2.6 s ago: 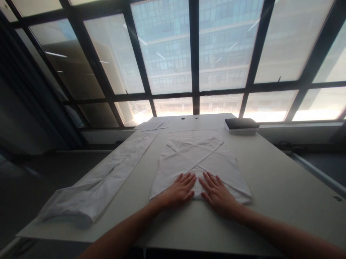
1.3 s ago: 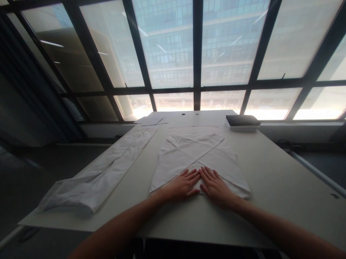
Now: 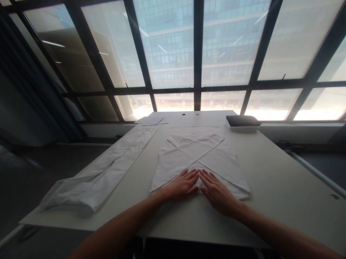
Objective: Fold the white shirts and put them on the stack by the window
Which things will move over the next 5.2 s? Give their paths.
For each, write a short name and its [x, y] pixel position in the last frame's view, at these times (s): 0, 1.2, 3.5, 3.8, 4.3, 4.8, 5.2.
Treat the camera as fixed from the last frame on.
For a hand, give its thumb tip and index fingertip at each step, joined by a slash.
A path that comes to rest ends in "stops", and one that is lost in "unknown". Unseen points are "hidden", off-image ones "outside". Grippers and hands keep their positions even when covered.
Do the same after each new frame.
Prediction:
white shirt with folded-in sleeves: [197, 158] [197, 158] [197, 158] [198, 157] [198, 157] [191, 158] [187, 159]
left hand: [199, 189]/[204, 176] [190, 179]/[197, 176] [194, 183]/[200, 175] stops
right hand: [202, 189]/[197, 174] [211, 177]/[207, 178] [235, 156]/[237, 156] [235, 156]/[237, 158] [231, 155]/[229, 154] [218, 153]/[215, 146] [204, 158]/[203, 152]

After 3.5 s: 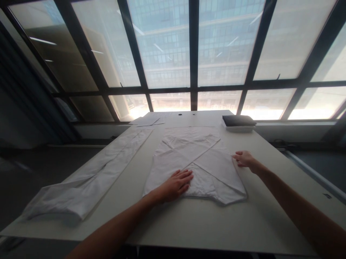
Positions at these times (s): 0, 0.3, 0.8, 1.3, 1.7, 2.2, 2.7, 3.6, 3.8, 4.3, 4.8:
white shirt with folded-in sleeves: [193, 160] [193, 159] [193, 159] [186, 160] [182, 161] [183, 160] [185, 160] stops
left hand: [189, 186]/[195, 178] [189, 186]/[195, 177] [189, 186]/[195, 177] [189, 188]/[196, 177] [189, 188]/[196, 177] [189, 187]/[196, 177] [186, 166]/[190, 161] [197, 131]/[196, 128] [195, 132]/[194, 130] [206, 142]/[206, 136] [191, 131]/[191, 127]
right hand: [231, 157]/[233, 157] [230, 157]/[233, 159] [227, 157]/[224, 155] [213, 155]/[211, 147] [199, 159]/[198, 153] [196, 161]/[195, 158] [209, 149]/[205, 147] [203, 156]/[202, 150] [202, 158]/[201, 151] [201, 161]/[200, 153] [200, 164]/[198, 162]

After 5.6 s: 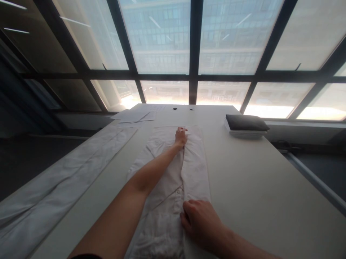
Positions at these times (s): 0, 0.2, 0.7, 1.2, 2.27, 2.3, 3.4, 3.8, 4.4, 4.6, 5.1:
white shirt with folded-in sleeves: [172, 177] [172, 176] [172, 176] [172, 176] [172, 176] [172, 176] [172, 176] [170, 174] [174, 179] [178, 177] [181, 175]
left hand: [188, 135]/[190, 131] [208, 150]/[208, 142] [208, 185]/[211, 170] [208, 186]/[212, 170] [204, 175]/[208, 165] [202, 171]/[206, 162] [192, 159]/[196, 151] [194, 160]/[196, 151] [191, 151]/[190, 143] [188, 149]/[184, 142] [191, 151]/[195, 145]
right hand: [185, 215]/[186, 220] [186, 198]/[189, 210] [197, 159]/[191, 151] [200, 136]/[200, 131] [202, 126]/[205, 123] [203, 127]/[205, 124] outside/[189, 239] [171, 232]/[172, 200] [201, 221]/[188, 205] [219, 213]/[204, 201] [172, 236]/[165, 210]

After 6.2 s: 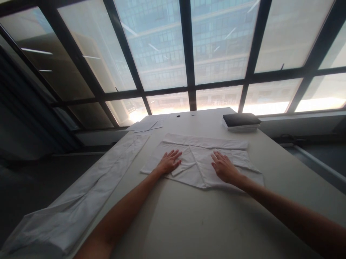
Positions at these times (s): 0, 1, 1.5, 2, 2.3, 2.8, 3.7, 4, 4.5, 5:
white shirt with folded-in sleeves: [201, 162] [203, 162] [203, 162] [203, 163] [203, 163] [204, 165] [204, 155] stops
left hand: [181, 161]/[182, 153] [157, 173]/[160, 164] [152, 179]/[157, 166] [144, 177]/[152, 169] [146, 179]/[151, 171] [147, 179]/[150, 178] [161, 153]/[158, 158] [161, 153]/[160, 156] [160, 151]/[158, 153] [194, 174]/[195, 161]
right hand: [214, 165]/[211, 156] [224, 187]/[218, 174] [250, 197]/[241, 181] [263, 188]/[248, 183] [260, 187]/[250, 183] [266, 188]/[260, 185] [248, 153]/[250, 155] [249, 152]/[252, 154] [250, 154]/[253, 155] [251, 155]/[252, 155]

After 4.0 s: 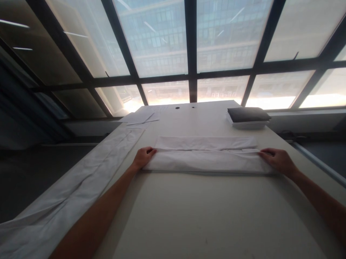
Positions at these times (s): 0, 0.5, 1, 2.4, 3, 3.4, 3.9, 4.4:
white shirt with folded-in sleeves: [206, 154] [207, 154] [211, 159] stops
left hand: [157, 150]/[155, 153] [156, 148]/[153, 150] [196, 177]/[196, 161] [160, 165]/[158, 156] [179, 151]/[178, 145] [160, 148]/[161, 147] [157, 152]/[156, 151] [157, 152]/[155, 151]
right hand: [258, 153]/[260, 154] [258, 155]/[260, 155] [259, 155]/[259, 155] [192, 173]/[194, 160] stops

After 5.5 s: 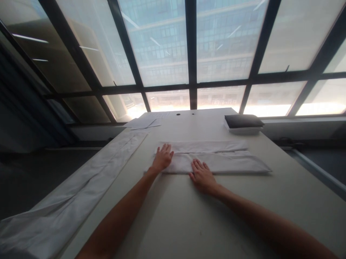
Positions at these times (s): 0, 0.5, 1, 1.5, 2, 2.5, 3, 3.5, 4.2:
left hand: [173, 153]/[173, 146] [192, 163]/[194, 155] [192, 163]/[194, 155] [192, 164]/[192, 155] [192, 165]/[190, 156] [185, 160]/[182, 153] [185, 161]/[183, 153] [185, 161]/[184, 153] [188, 158]/[186, 149]
right hand: [190, 172]/[190, 163] [217, 162]/[222, 153] [255, 161]/[259, 157] [251, 159]/[251, 152] [242, 166]/[239, 158] [255, 161]/[256, 157] [265, 160]/[263, 156] [262, 161]/[261, 161] [268, 153]/[257, 158]

